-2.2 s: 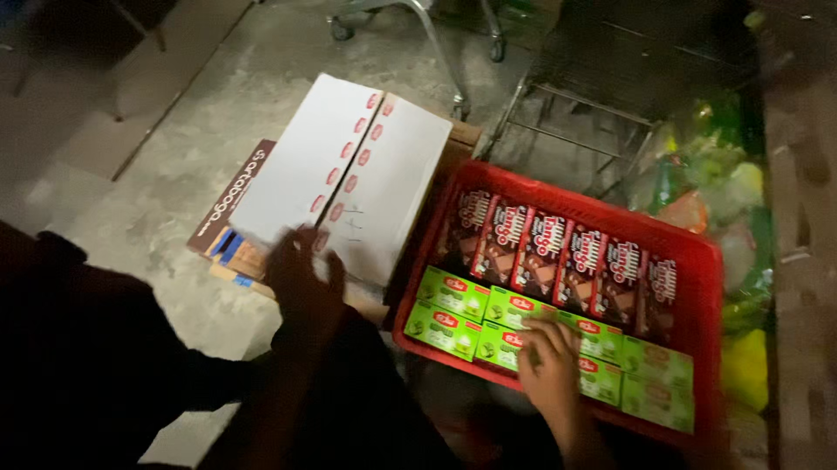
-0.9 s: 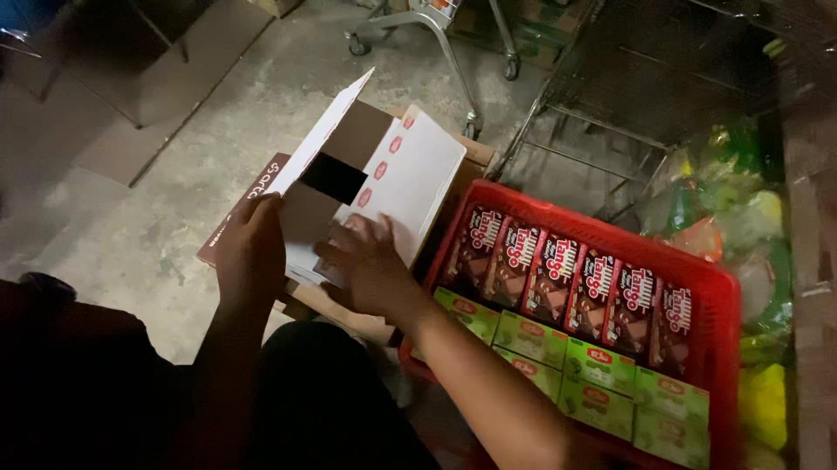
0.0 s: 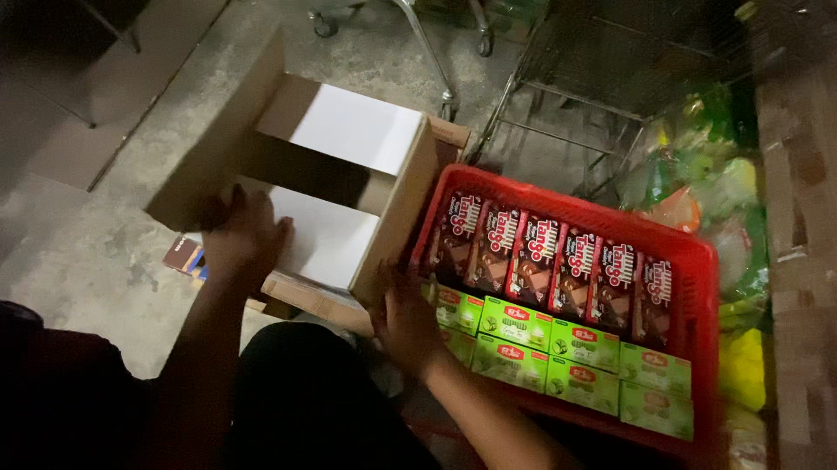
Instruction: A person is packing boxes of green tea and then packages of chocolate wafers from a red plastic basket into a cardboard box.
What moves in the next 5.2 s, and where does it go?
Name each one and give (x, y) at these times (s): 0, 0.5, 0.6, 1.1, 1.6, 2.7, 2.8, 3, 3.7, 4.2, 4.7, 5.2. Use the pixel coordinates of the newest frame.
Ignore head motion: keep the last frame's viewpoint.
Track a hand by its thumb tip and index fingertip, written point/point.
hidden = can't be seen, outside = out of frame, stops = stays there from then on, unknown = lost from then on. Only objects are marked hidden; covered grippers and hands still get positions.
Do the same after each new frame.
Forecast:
white cardboard box: (320, 185) (334, 193) (335, 191) (297, 211) (323, 229) (323, 209) (320, 208) (308, 206) (332, 201) (323, 194) (330, 202) (331, 209)
left hand: (287, 219)/(262, 213) (338, 234)/(314, 191) (331, 222)/(332, 190) (328, 270)/(294, 244) (253, 344)/(271, 334) (265, 214)/(264, 205) (242, 200)/(249, 194) (195, 198)/(191, 175) (238, 231)/(237, 210) (235, 235)/(235, 223) (239, 231)/(236, 226) (237, 246)/(239, 236)
right hand: (369, 310)/(383, 263) (381, 322)/(369, 275) (386, 310)/(367, 274) (413, 291)/(393, 259) (428, 259)/(403, 236) (410, 270)/(383, 226) (418, 273)/(391, 229) (400, 268)/(379, 225) (381, 243)/(367, 216) (364, 154)/(369, 110) (416, 140)/(411, 136) (423, 143)/(415, 144)

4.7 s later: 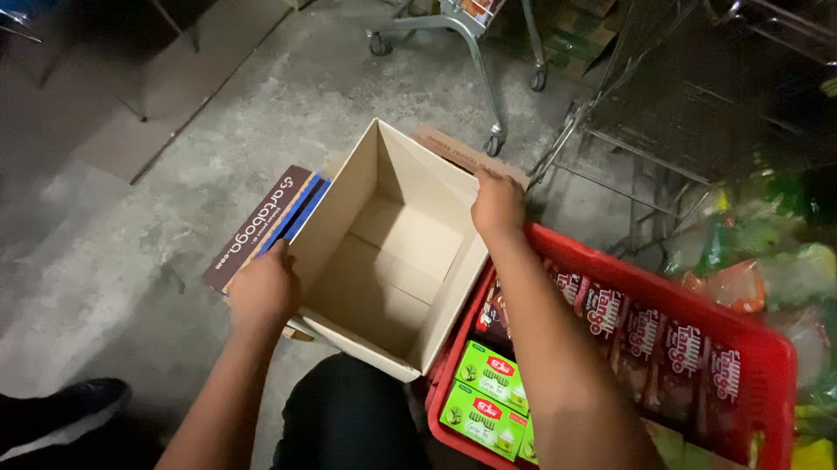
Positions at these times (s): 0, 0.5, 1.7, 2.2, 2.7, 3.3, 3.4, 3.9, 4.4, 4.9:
green tea box: (489, 373) (489, 373) (489, 373) (489, 373) (489, 373) (489, 373) (489, 373) (499, 362) (514, 389) (531, 326)
left hand: (292, 267)/(288, 260) (287, 281)/(289, 270) (517, 418)/(522, 392) (515, 417)/(526, 387) (489, 393)/(506, 375) (490, 397)/(500, 369) (498, 405)/(506, 369) (498, 412)/(513, 371) (517, 440)/(544, 398) (293, 299)/(274, 285)
right hand: (484, 190)/(478, 184) (492, 195)/(482, 194) outside outside/(607, 467) outside/(601, 464) outside outside outside/(606, 468) (542, 439)/(558, 384) (559, 366)/(566, 340)

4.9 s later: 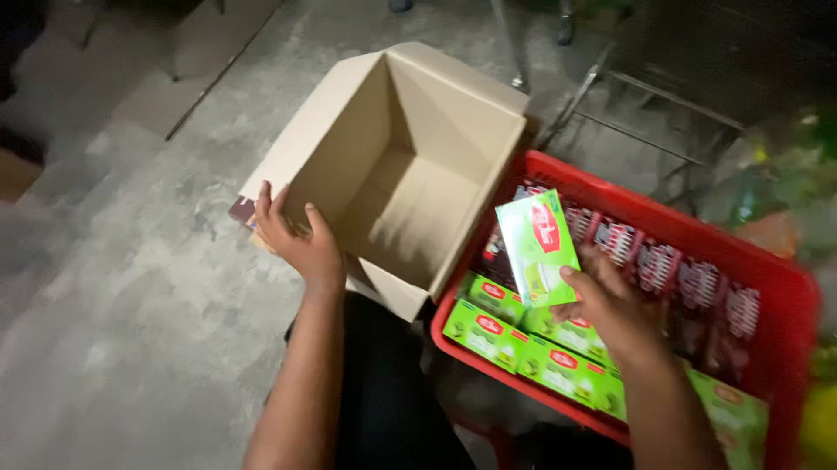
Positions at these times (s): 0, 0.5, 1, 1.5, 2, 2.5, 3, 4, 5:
green tea box: (539, 248) (374, 191) (346, 231) (374, 252) (414, 288) (407, 273) (412, 249) (404, 290) (401, 268)
left hand: (310, 206)/(292, 190) (296, 220)/(288, 202) (300, 221)/(293, 212) (298, 217)/(290, 212) (299, 216)/(290, 212) (299, 220)/(290, 215) (303, 217)/(293, 212) (301, 217)/(291, 213) (467, 339)/(466, 338)
right hand: (560, 269)/(570, 251) (381, 215)/(396, 187) (369, 246)/(371, 242) (391, 240)/(379, 243) (407, 259)/(405, 252) (411, 251)/(417, 256) (393, 248)/(404, 250) (397, 270)/(396, 267) (542, 376)/(532, 361)

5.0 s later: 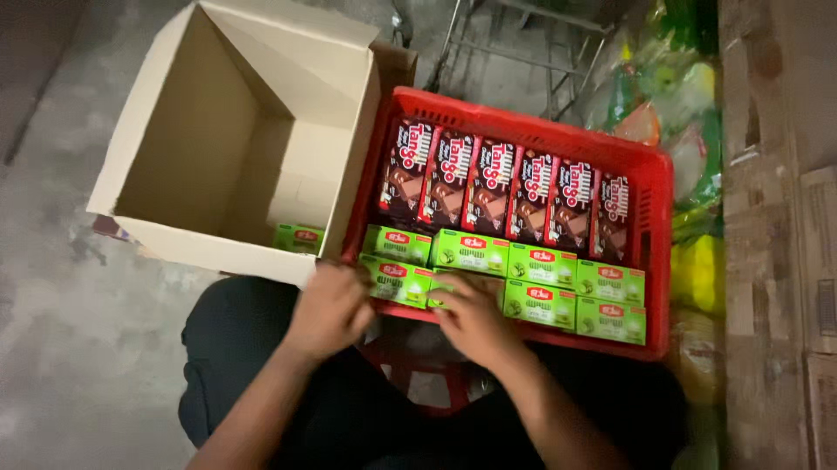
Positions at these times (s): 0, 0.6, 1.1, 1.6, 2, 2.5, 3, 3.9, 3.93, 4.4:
white cardboard box: (242, 141) (242, 141) (242, 141) (262, 149) (261, 143) (275, 141) (279, 145) (270, 157) (269, 155) (239, 148)
green tea box: (395, 281) (387, 277) (400, 246) (267, 149) (245, 198) (242, 221) (234, 233) (219, 245) stops
left hand: (364, 295)/(362, 294) (352, 298)/(342, 301) (151, 209)/(130, 198) (98, 203)/(110, 200) (100, 201)/(120, 204) (98, 205)/(124, 213) (91, 199)/(118, 213) (69, 203)/(94, 217) (66, 206)/(92, 216) (378, 264)/(382, 257)
right hand: (440, 309)/(429, 298) (410, 305)/(402, 269) (423, 268)/(431, 220) (290, 183)/(293, 128) (275, 212)/(266, 179) (269, 225)/(271, 219) (259, 224)/(258, 224) (266, 177)/(254, 168) (295, 184)/(282, 178) (511, 303)/(501, 286)

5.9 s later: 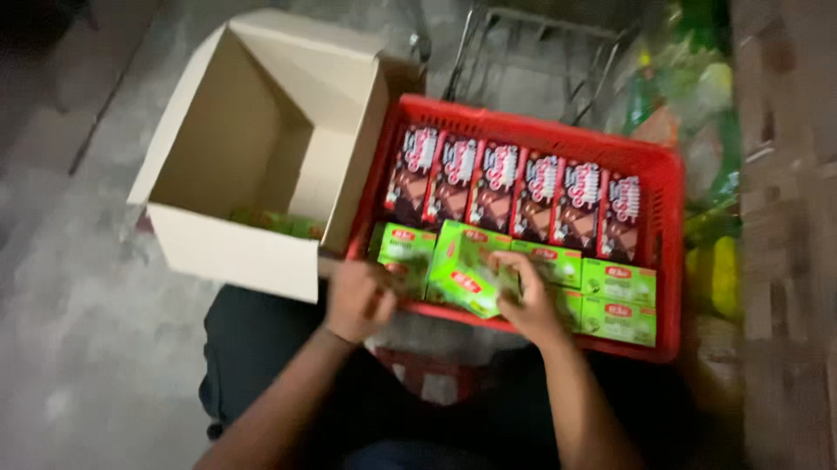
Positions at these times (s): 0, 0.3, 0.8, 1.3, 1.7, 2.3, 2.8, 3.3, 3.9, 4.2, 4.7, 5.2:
white cardboard box: (264, 154) (267, 154) (259, 173) (253, 175) (261, 179) (267, 173) (269, 174) (266, 176) (265, 168) stops
green tea box: (468, 268) (466, 271) (468, 271) (468, 267) (333, 185) (308, 239) (328, 254) (319, 239) stops
green tea box: (479, 247) (479, 247) (479, 247) (479, 247) (479, 247) (479, 247) (479, 247) (479, 247) (479, 247) (479, 247) (479, 247) (465, 261)
left hand: (392, 287)/(391, 276) (290, 263)/(287, 243) (290, 290)/(294, 290) (195, 253)/(179, 238) (174, 258)/(154, 240) (195, 266)/(185, 262) (196, 267)/(180, 261) (192, 263)/(174, 258) (201, 253)/(150, 245) (360, 304)/(353, 289) (422, 294)/(387, 308) (420, 292)/(385, 307)
right hand: (500, 304)/(495, 260) (490, 299)/(497, 261) (490, 300)/(499, 266) (491, 294)/(503, 264) (355, 222)/(357, 160) (327, 250)/(312, 220) (324, 238)/(309, 230) (302, 232)/(278, 228) (489, 281)/(475, 257) (526, 300)/(519, 282) (488, 280)/(491, 240) (470, 296)/(477, 249)

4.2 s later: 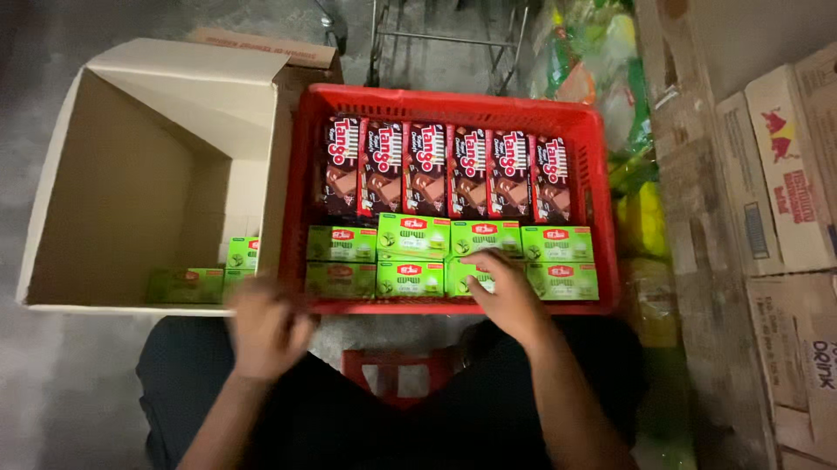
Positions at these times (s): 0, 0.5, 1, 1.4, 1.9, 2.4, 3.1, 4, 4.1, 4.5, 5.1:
white cardboard box: (160, 183) (160, 183) (160, 183) (160, 183) (178, 199) (218, 191) (220, 185) (201, 190) (181, 188) (177, 181) (177, 181)
green tea box: (413, 235) (413, 235) (402, 250) (398, 258) (299, 215) (153, 221) (189, 265) (196, 251) stops
left hand: (299, 315)/(288, 301) (362, 293)/(330, 313) (360, 291)/(328, 313) (347, 295)/(342, 285) (3, 283)/outside (68, 312)/(69, 294) (70, 310)/(72, 291) (41, 304)/(34, 299) (44, 304)/(30, 306) (355, 312)/(351, 311) (395, 288)/(390, 282)
right hand: (469, 279)/(459, 262) (431, 264)/(427, 223) (417, 283)/(415, 234) (417, 277)/(418, 230) (331, 225)/(333, 161) (176, 243)/(168, 197) (221, 272)/(215, 256) (225, 236)/(203, 224) (313, 252)/(298, 241) (450, 291)/(442, 288) (518, 254)/(496, 224)

